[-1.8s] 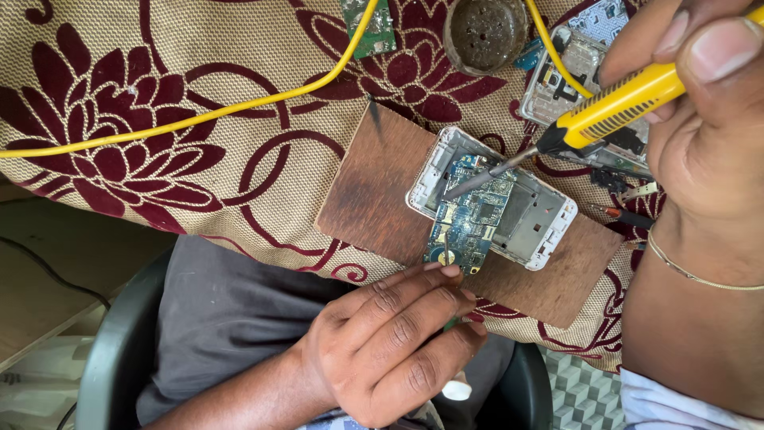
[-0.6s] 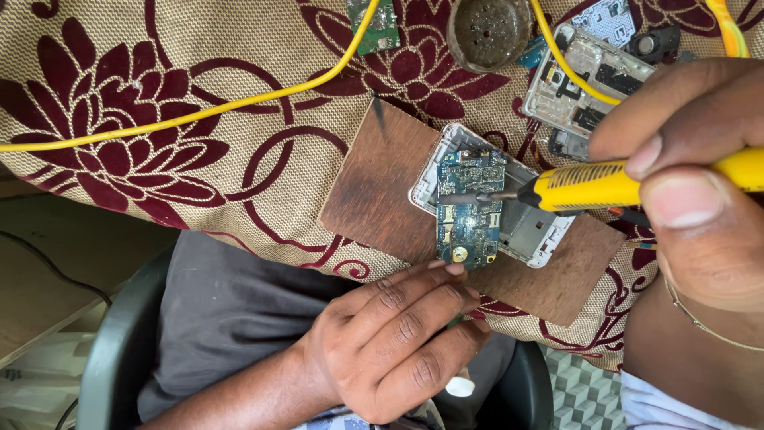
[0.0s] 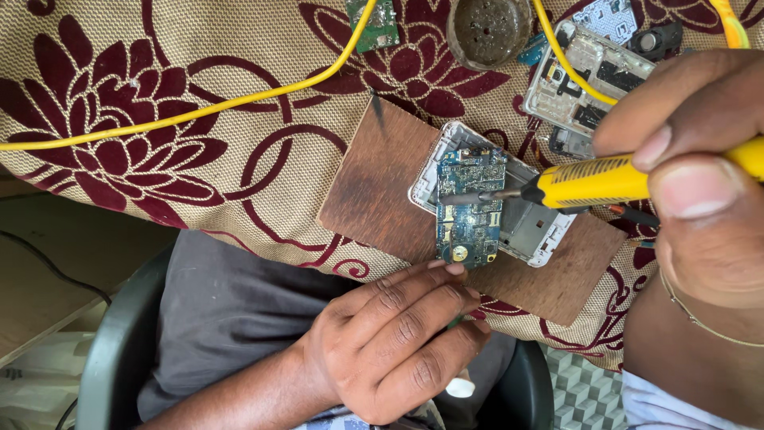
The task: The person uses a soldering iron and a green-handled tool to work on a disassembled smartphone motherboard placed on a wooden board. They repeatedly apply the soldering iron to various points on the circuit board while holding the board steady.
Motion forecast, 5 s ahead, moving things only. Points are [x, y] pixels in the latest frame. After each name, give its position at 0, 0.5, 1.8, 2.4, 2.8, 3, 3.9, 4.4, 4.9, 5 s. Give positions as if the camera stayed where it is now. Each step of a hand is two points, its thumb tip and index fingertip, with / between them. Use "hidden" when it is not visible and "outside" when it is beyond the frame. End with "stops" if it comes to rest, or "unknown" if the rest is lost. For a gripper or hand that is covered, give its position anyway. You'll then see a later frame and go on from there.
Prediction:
yellow soldering iron: [615, 180] [622, 169] [610, 161] [611, 156] [612, 153] [619, 152] [617, 137] [613, 120] stops
right hand: [654, 172]/[651, 156] [659, 145]/[655, 141] [667, 123]/[655, 129] [675, 108]/[661, 121] [681, 102]/[660, 119] [683, 98]/[663, 118] [690, 82]/[665, 111] [702, 63]/[666, 94] [715, 58]/[675, 85] [715, 61]/[671, 91]

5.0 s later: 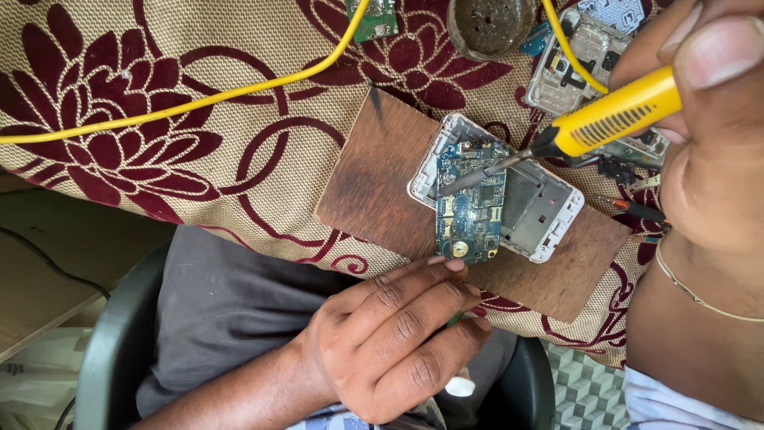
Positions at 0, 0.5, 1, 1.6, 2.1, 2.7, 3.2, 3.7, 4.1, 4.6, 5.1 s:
yellow soldering iron: [620, 111] [613, 122] [623, 121] [614, 122] [615, 119] [612, 119] [612, 118] [611, 114] [645, 106] [648, 91] [652, 90]
right hand: [728, 48]/[681, 80] [706, 62]/[675, 89] [710, 61]/[682, 91] [697, 65]/[670, 83] [693, 55]/[667, 84] [697, 64]/[666, 91] [713, 59]/[671, 84] [708, 43]/[668, 87] [741, 17]/[686, 73] [741, 16]/[686, 69] [738, 22]/[679, 75]

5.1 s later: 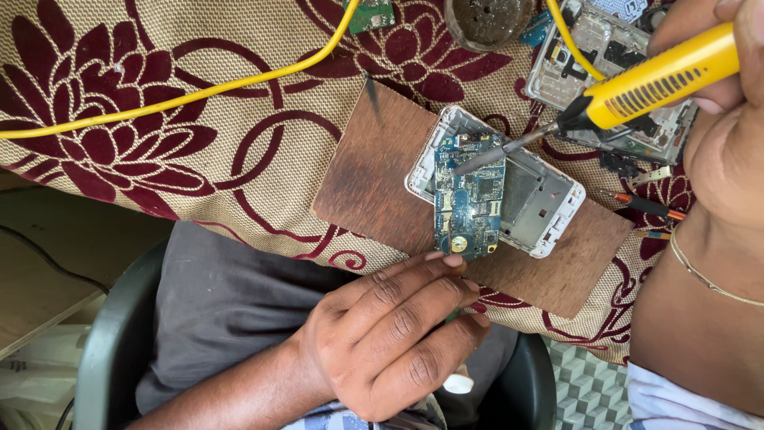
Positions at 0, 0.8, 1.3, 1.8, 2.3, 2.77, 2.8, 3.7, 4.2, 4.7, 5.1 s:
yellow soldering iron: [654, 81] [635, 132] [641, 117] [633, 63] [625, 45] [616, 42] [616, 43] [603, 45] [602, 45] [613, 43] [611, 53]
right hand: [743, 9]/[682, 65] [713, 77]/[655, 120] [721, 59]/[660, 104] [717, 38]/[655, 83] [711, 13]/[657, 64] [689, 2]/[646, 61] [687, 2]/[645, 61] outside/[628, 60] outside/[626, 59] [681, 9]/[646, 63] [679, 26]/[647, 81]

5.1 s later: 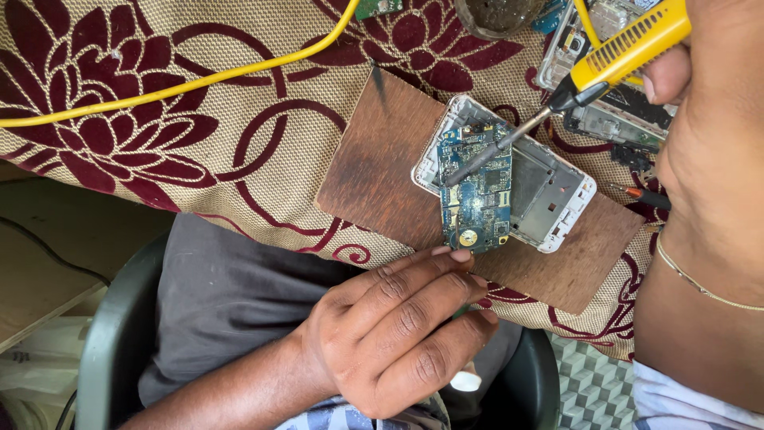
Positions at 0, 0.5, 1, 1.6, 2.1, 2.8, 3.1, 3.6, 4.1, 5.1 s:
yellow soldering iron: [628, 47] [637, 64] [626, 72] [625, 80] [620, 87] [674, 77] [675, 83] [648, 81] [633, 83] [629, 82]
green-handled tool with white cap: [462, 311] [462, 310] [463, 310] [460, 310] [453, 320] [440, 300] [445, 303] stops
left hand: [482, 306]/[475, 301] [477, 308]/[476, 299] [478, 305]/[475, 302] [487, 303]/[472, 301] [481, 318]/[467, 312] [470, 300]/[457, 290] [480, 294]/[464, 291] stops
right hand: [701, 17]/[665, 76] [704, 51]/[671, 109] [706, 64]/[674, 123] [710, 71]/[677, 132] [716, 79]/[681, 141] [751, 73]/[720, 132] [746, 63]/[716, 125] [749, 35]/[681, 72] [745, 31]/[675, 60] [743, 40]/[685, 53]

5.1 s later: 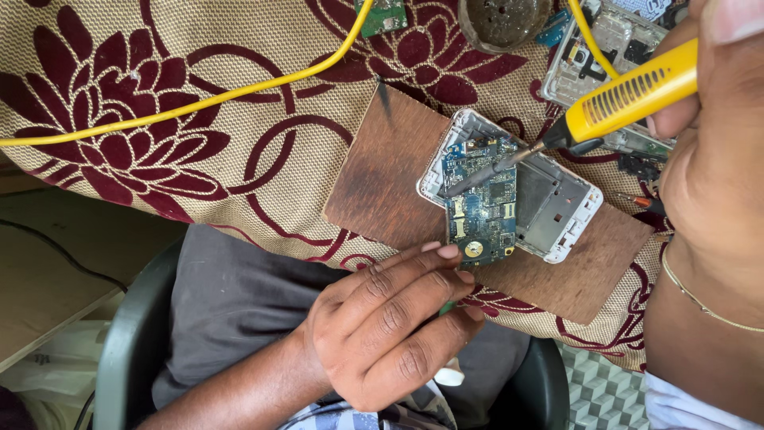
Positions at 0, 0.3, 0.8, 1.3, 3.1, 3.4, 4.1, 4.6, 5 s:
yellow soldering iron: [632, 94] [631, 105] [621, 149] [614, 155] hidden [679, 125] [698, 63] [715, 3] [753, 17]
green-handled tool with white cap: [448, 308] [450, 308] [447, 309] [448, 309] [459, 317] [458, 311] [460, 316] [478, 315] [485, 335]
blue smartphone motherboard: [480, 201] [481, 201] [479, 198] [480, 198] hidden [502, 183] [503, 190] stops
white smartphone frame: [510, 186] [510, 186] [510, 186] [510, 186] hidden [534, 167] [545, 202] stops
left hand: [477, 303]/[465, 297] [478, 305]/[463, 296] [476, 304]/[464, 296] [482, 301]/[463, 297] [484, 311]/[473, 309] [481, 312]/[478, 304] [485, 314]/[482, 310] [506, 316]/[499, 311] [505, 342]/[515, 335]
right hand: [744, 53]/[687, 65] [737, 88]/[693, 76] [714, 109]/[687, 134] [721, 110]/[684, 140] unknown

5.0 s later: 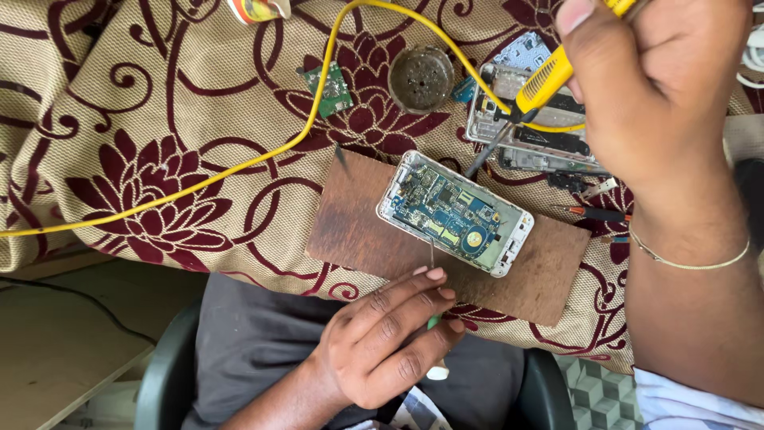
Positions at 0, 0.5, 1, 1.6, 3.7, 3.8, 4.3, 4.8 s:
yellow soldering iron: [556, 69] [618, 63] [616, 60] [557, 97] hidden [476, 42] [514, 65] [527, 76]
green-handled tool with white cap: [433, 321] [443, 332] [443, 321] [435, 315] hidden hidden [446, 279] [456, 285]
left hand: [454, 328]/[452, 316] [457, 340]/[459, 329] [453, 336]/[460, 321] [448, 319]/[448, 300] [574, 290]/[593, 275] [540, 286]/[557, 269] [442, 283]/[456, 267] [455, 297]/[466, 275]
right hand: [584, 5]/[583, 38] [670, 3]/[633, 48] outside/[651, 29] [544, 69]/[555, 72] [439, 142]/[438, 136] [458, 128]/[455, 123] [496, 59]/[496, 64] [511, 67]/[512, 74]

